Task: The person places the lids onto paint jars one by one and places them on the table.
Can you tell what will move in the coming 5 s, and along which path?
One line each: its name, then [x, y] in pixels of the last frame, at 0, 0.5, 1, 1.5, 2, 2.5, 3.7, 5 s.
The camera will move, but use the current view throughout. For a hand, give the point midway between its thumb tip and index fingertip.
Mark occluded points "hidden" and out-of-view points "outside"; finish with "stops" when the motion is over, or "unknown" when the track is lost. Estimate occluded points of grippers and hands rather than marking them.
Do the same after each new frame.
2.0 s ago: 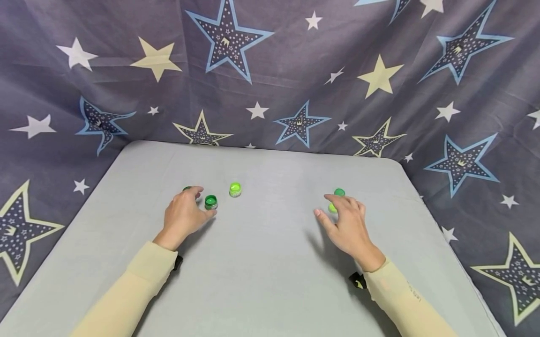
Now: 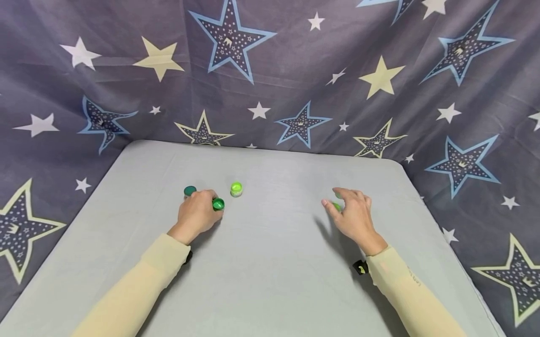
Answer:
green paint jar: [218, 205] [227, 212] [235, 218] [237, 221] [240, 224] [240, 225] [243, 222] [247, 224]
green jar lid: [340, 192] [340, 192] [340, 192] [340, 192] [340, 192] [339, 192] [333, 191] [314, 200]
left hand: [213, 208] [223, 215] [230, 221] [233, 224] [235, 228] [235, 228] [238, 226] [243, 228]
right hand: [320, 195] [325, 192] [327, 188] [331, 188] [331, 189] [330, 190] [323, 190] [304, 201]

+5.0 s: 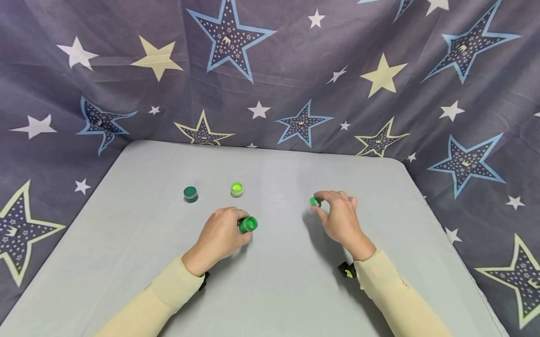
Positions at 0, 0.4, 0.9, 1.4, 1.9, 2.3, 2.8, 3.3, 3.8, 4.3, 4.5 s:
green paint jar: [247, 225] [250, 226] [252, 226] [255, 227] [257, 229] [259, 231] [261, 234] stops
green jar lid: [315, 201] [307, 208] [302, 213] [297, 218] [291, 222] [286, 226] [278, 231] [271, 234] [269, 236] stops
left hand: [243, 229] [245, 229] [247, 229] [250, 230] [252, 232] [254, 234] [256, 238] [256, 242] stops
right hand: [305, 202] [298, 208] [293, 213] [288, 218] [282, 223] [277, 226] [270, 230] [265, 233] [263, 235] stops

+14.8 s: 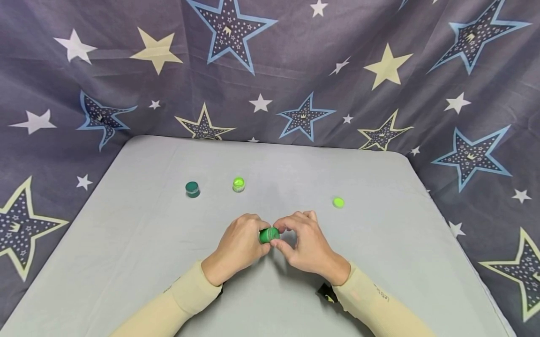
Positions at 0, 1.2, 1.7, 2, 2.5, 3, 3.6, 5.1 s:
green paint jar: [264, 236] [264, 234] [261, 229] [260, 227] [254, 223] [236, 214] [222, 205] [201, 203]
green jar lid: [273, 234] [272, 231] [269, 227] [266, 225] [258, 220] [239, 209] [223, 200] [201, 200]
left hand: [264, 240] [263, 237] [261, 230] [260, 228] [252, 224] [235, 213] [219, 205] [194, 206]
right hand: [265, 236] [264, 232] [266, 227] [268, 226] [273, 225] [279, 223] [288, 220] [297, 220]

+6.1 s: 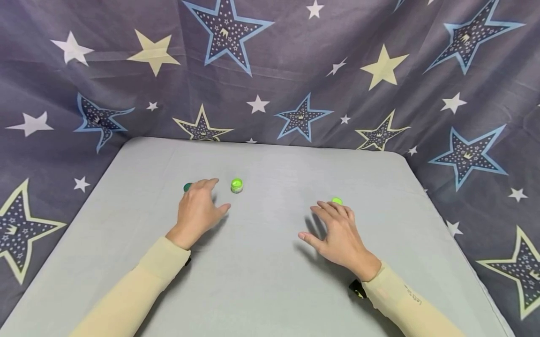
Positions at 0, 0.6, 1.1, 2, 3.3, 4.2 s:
lime green paint jar: [236, 185] [236, 185] [236, 185] [238, 184] [242, 191] [250, 202]
left hand: [218, 192] [231, 182] [232, 182] [230, 191] [236, 193] [245, 205]
right hand: [299, 220] [302, 218] [303, 218] [303, 219] [305, 213] [317, 202]

